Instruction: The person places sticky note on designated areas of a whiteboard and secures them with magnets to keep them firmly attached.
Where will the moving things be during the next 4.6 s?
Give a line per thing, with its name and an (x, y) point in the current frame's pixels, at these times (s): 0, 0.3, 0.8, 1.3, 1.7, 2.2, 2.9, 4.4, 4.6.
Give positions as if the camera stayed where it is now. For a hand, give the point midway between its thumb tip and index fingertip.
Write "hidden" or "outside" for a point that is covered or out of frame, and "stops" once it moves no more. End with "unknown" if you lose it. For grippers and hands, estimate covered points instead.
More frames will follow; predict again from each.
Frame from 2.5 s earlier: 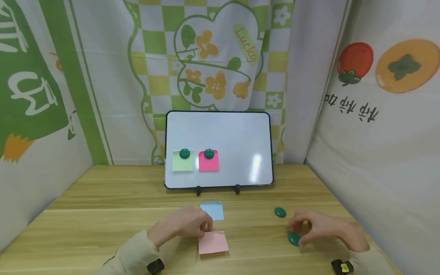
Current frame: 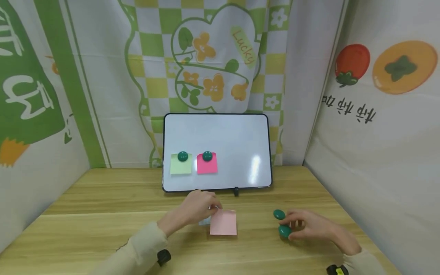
pale pink sticky note: (223, 223) (227, 203) (229, 182) (229, 166) (230, 161) (231, 162) (231, 162) (227, 163) (227, 163)
round green magnet: (285, 231) (284, 231) (284, 231) (285, 231) (285, 231) (280, 223) (263, 199) (232, 156) (231, 154)
left hand: (214, 208) (216, 191) (217, 171) (218, 156) (219, 152) stops
right hand: (276, 229) (276, 229) (276, 229) (276, 229) (276, 229) (272, 223) (256, 199) (226, 156) (224, 154)

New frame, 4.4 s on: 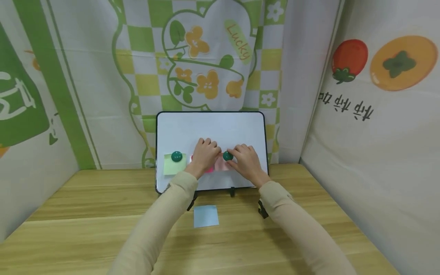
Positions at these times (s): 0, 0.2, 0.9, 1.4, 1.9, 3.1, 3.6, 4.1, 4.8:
left hand: (215, 152) (213, 152) (212, 151) (211, 152) (207, 162) (193, 192) (191, 196) (192, 201) (192, 208)
right hand: (221, 156) (220, 154) (218, 154) (218, 156) (225, 159) (242, 180) (249, 191) (255, 195) (261, 203)

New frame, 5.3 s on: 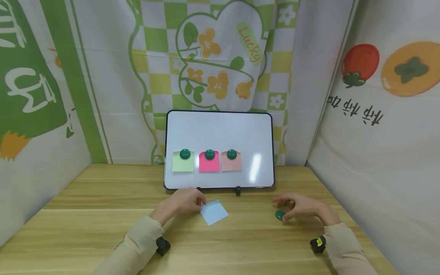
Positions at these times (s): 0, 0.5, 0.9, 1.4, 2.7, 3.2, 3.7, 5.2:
light blue sticky note: (214, 212) (212, 214) (212, 214) (212, 214) (228, 203) (240, 192) (248, 185) (258, 160)
round green magnet: (281, 215) (281, 215) (282, 216) (282, 215) (278, 206) (279, 206) (279, 207) (273, 192)
left hand: (198, 205) (197, 205) (197, 206) (196, 206) (214, 192) (225, 181) (234, 173) (246, 150)
right hand: (270, 208) (272, 213) (272, 215) (273, 213) (269, 205) (269, 205) (270, 206) (265, 192)

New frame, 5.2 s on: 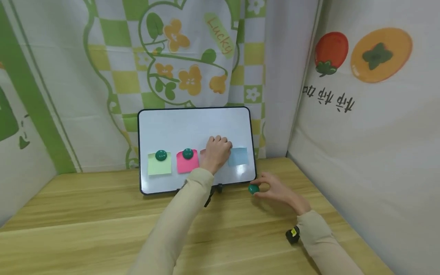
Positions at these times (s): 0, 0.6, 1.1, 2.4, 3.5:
round green magnet: (254, 188) (244, 168) (240, 154) (234, 148) (234, 148)
right hand: (246, 188) (237, 169) (233, 155) (227, 147) (227, 148)

